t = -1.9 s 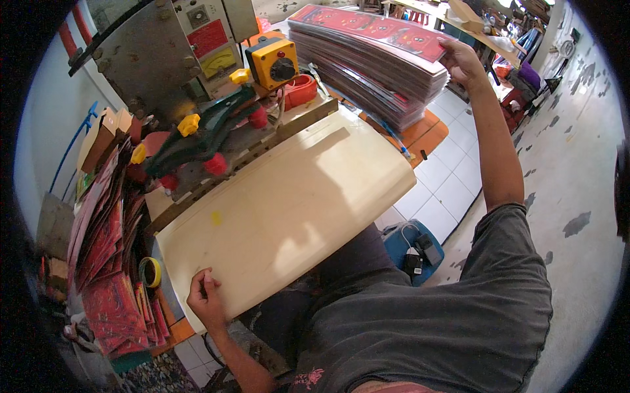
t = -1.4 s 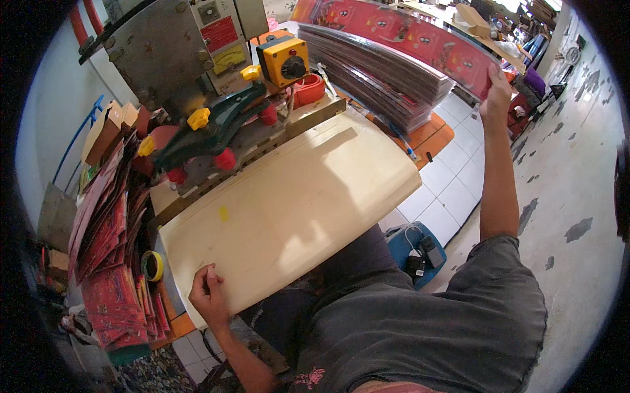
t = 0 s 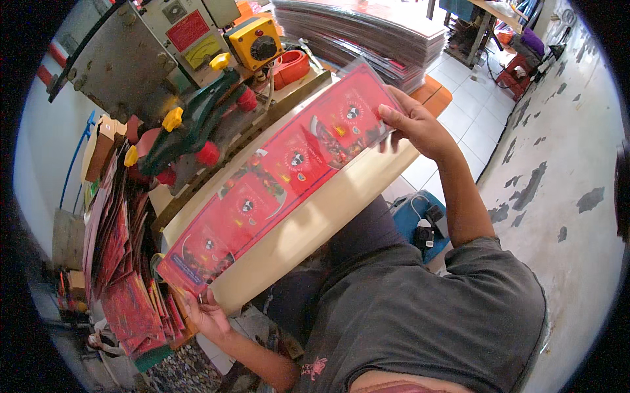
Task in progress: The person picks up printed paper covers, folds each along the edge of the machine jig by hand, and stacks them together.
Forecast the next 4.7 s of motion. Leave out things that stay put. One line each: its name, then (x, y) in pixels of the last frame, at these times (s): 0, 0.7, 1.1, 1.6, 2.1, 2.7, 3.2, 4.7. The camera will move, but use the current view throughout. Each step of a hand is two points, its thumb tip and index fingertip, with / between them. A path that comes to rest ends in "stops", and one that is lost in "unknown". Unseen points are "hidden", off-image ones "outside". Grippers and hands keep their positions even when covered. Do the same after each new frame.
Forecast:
long red printed cover in clear plastic: (279, 177) (278, 171) (280, 170) (266, 196) (263, 193) (263, 196) (264, 194) (274, 201)
left hand: (185, 294)/(181, 281) (190, 287)/(182, 275) (193, 286)/(185, 276) (183, 291)/(183, 277) (184, 282)/(196, 285) (179, 287)/(194, 293) (180, 288)/(189, 289) (184, 275)/(181, 272)
right hand: (388, 102)/(373, 90) (393, 112)/(388, 122) (397, 115)/(393, 125) (396, 114)/(390, 118) (402, 113)/(396, 115) (398, 116)/(393, 118) (396, 119)/(392, 121) (375, 122)/(370, 118)

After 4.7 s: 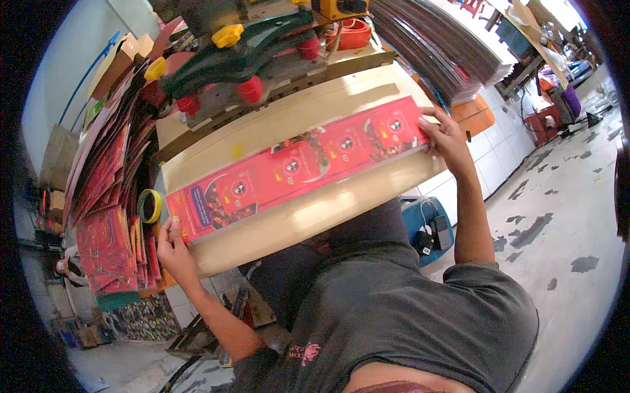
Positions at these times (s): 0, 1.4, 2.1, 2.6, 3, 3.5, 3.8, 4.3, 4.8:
long red printed cover in clear plastic: (300, 165) (280, 138) (276, 138) (276, 139) (276, 139) (280, 139) (286, 136) stops
left hand: (174, 221)/(171, 217) (182, 186)/(179, 184) (183, 185)/(179, 183) (182, 184)/(180, 181) (182, 184)/(180, 180) (178, 186)/(176, 186) stops
right hand: (423, 118)/(418, 112) (392, 90)/(393, 89) (390, 87)/(393, 88) (391, 89)/(393, 89) (391, 89)/(394, 90) (388, 92)/(390, 89) (387, 92)/(388, 92) stops

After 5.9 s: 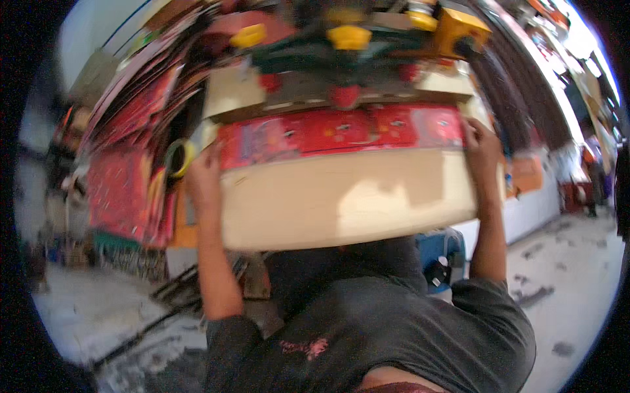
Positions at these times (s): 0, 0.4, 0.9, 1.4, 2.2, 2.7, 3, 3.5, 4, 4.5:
left hand: (218, 148)/(215, 147) (215, 146)/(210, 143) (216, 147)/(212, 144) (237, 187)/(231, 170) (238, 187)/(234, 176) (234, 188)/(230, 176) (234, 185)/(229, 172) (234, 186)/(230, 173) (234, 186)/(230, 173) (209, 152)/(203, 139)
right hand: (463, 122)/(464, 119) (457, 121)/(457, 120) (462, 125)/(459, 119) (452, 165)/(457, 149) (453, 164)/(454, 150) (448, 163)/(450, 150) (449, 165)/(452, 152) (449, 163)/(451, 150) (449, 164)/(452, 151) (461, 123)/(462, 116)

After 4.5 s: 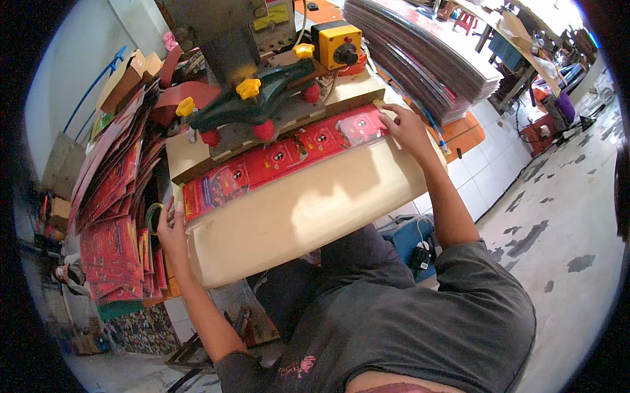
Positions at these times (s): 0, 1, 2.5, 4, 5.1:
long red printed cover in clear plastic: (285, 156) (285, 156) (288, 214) (325, 230) (416, 228)
left hand: (180, 209)/(173, 199) (195, 197)/(185, 192) (366, 144)/(363, 136) (332, 165)/(326, 158) (127, 329)/(126, 333)
right hand: (383, 116)/(384, 110) (379, 114)/(383, 114) (387, 165)/(392, 154) (362, 175)/(364, 163) (538, 126)/(527, 118)

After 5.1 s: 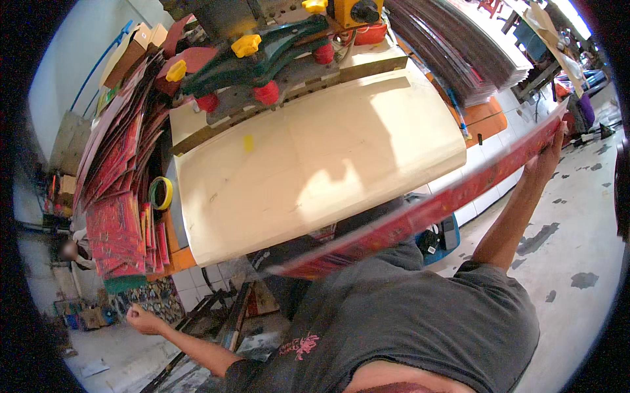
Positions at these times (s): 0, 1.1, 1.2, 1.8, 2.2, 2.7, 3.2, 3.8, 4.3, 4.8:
long red printed cover in clear plastic: (428, 211) (361, 159) (354, 163) (190, 156) (285, 157) (272, 153) (311, 165) (308, 148) (299, 156) (295, 158)
left hand: (130, 303)/(130, 306) (311, 218)/(300, 191) (315, 216)/(306, 192) (183, 217)/(186, 197) (233, 255)/(236, 247) (171, 220)/(146, 204) (186, 226)/(182, 224) (164, 224)/(164, 222) (174, 216)/(172, 221) (171, 211)/(174, 220)
right hand: (564, 128)/(553, 117) (443, 46)/(423, 38) (431, 48)/(409, 39) (352, 156)/(349, 150) (395, 125)/(387, 115) (398, 119)/(396, 108) (426, 124)/(424, 112) (445, 109)/(443, 104) (437, 111)/(431, 107) (441, 102)/(433, 102)

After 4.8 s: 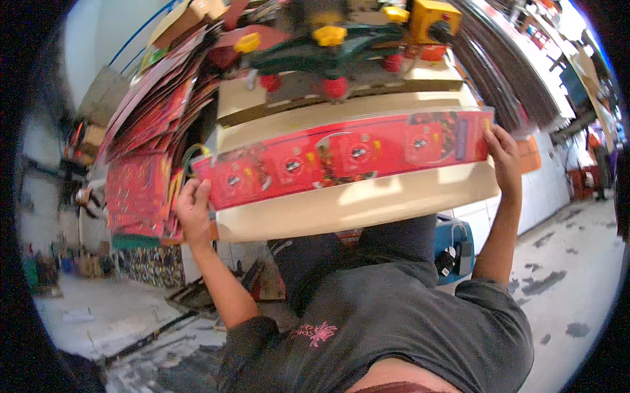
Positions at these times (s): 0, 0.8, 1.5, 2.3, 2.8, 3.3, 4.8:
long red printed cover in clear plastic: (346, 155) (354, 136) (350, 128) (342, 131) (341, 130) (349, 128) (340, 127)
left hand: (206, 180)/(207, 190) (228, 152)/(225, 144) (229, 147)/(225, 142) (238, 143)/(235, 139) (237, 142)/(233, 138) (231, 144)/(227, 141) (235, 157)/(232, 153)
right hand: (489, 132)/(481, 130) (458, 118)/(461, 117) (452, 111)/(453, 110) (460, 110)/(460, 108) (457, 110)/(460, 107) (452, 110)/(452, 108) (463, 121)/(460, 115)

